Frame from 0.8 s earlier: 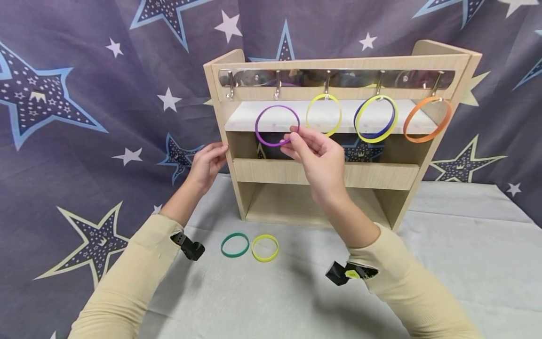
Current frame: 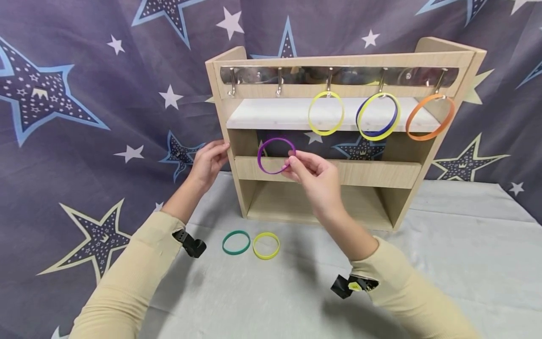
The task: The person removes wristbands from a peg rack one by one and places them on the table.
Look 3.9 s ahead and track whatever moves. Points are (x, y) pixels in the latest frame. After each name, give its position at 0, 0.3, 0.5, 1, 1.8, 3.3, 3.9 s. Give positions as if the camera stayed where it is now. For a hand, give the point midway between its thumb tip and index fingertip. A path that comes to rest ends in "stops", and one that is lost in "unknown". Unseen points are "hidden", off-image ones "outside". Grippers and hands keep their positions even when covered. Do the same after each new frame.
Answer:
purple wristband: (277, 155) (275, 168) (275, 174) (277, 186) (285, 212) (291, 248) (293, 246)
right hand: (284, 158) (282, 169) (281, 175) (283, 185) (291, 209) (295, 244) (298, 245)

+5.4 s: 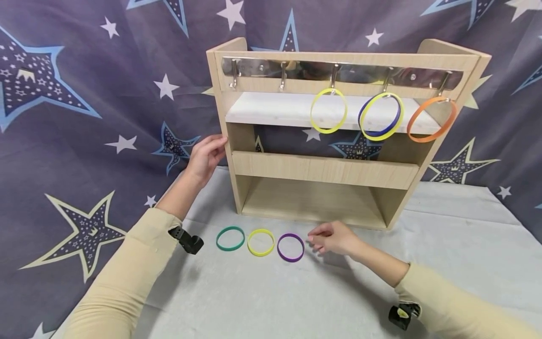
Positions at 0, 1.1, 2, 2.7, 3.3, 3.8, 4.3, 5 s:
yellow wristband: (329, 110) (329, 110) (329, 110) (324, 111) (328, 109) (325, 121) (318, 140) (309, 163)
right hand: (303, 238) (315, 192) (324, 145) (320, 136) (327, 128) (328, 133) (325, 147) (319, 164)

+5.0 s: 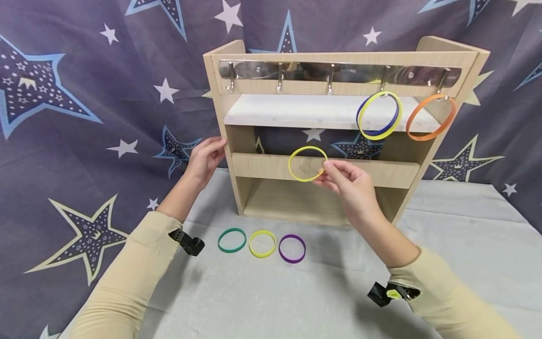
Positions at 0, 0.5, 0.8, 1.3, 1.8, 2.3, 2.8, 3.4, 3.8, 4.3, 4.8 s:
yellow wristband: (308, 164) (310, 174) (315, 180) (317, 192) (319, 206) (322, 226) (320, 245) (321, 250) stops
right hand: (317, 164) (318, 174) (322, 180) (324, 192) (326, 205) (328, 222) (324, 238) (327, 241) (332, 233) (346, 203) (371, 174)

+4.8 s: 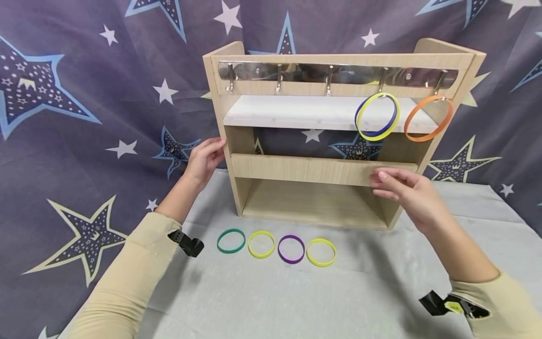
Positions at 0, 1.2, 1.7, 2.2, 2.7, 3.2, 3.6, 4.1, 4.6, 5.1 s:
yellow wristband: (378, 116) (378, 116) (375, 116) (376, 111) (367, 130) (355, 150) (350, 164) (348, 173) (351, 181) (352, 192)
right hand: (369, 174) (384, 137) (378, 134) (380, 124) (376, 135) (362, 153) (358, 165) (355, 172) (360, 181) (363, 193)

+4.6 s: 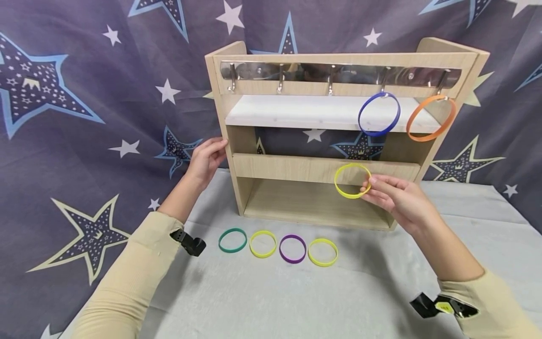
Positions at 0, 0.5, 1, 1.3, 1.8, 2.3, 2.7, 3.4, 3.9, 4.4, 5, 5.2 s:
yellow wristband: (353, 181) (354, 191) (357, 203) (359, 210) (357, 224) (355, 238) (354, 250) (354, 253) stops
right hand: (362, 181) (365, 193) (367, 204) (368, 211) (365, 225) (360, 238) (358, 247) (361, 249) (367, 239) (372, 210) (382, 181) (383, 174)

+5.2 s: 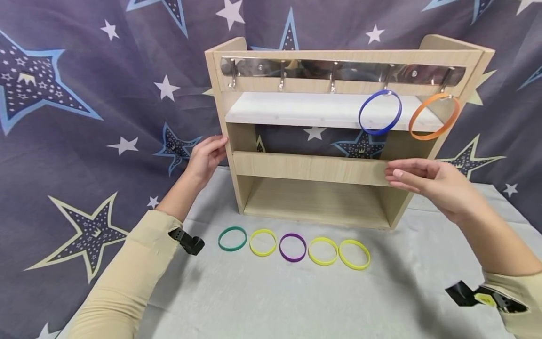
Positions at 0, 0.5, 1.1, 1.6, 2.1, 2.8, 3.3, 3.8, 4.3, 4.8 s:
blue wristband: (380, 112) (380, 112) (380, 112) (377, 113) (380, 111) (387, 115) (389, 133) (388, 147) (386, 164) (387, 182)
right hand: (385, 173) (387, 151) (391, 128) (381, 128) (388, 119) (401, 122) (402, 137) (402, 151) (398, 170) (397, 184)

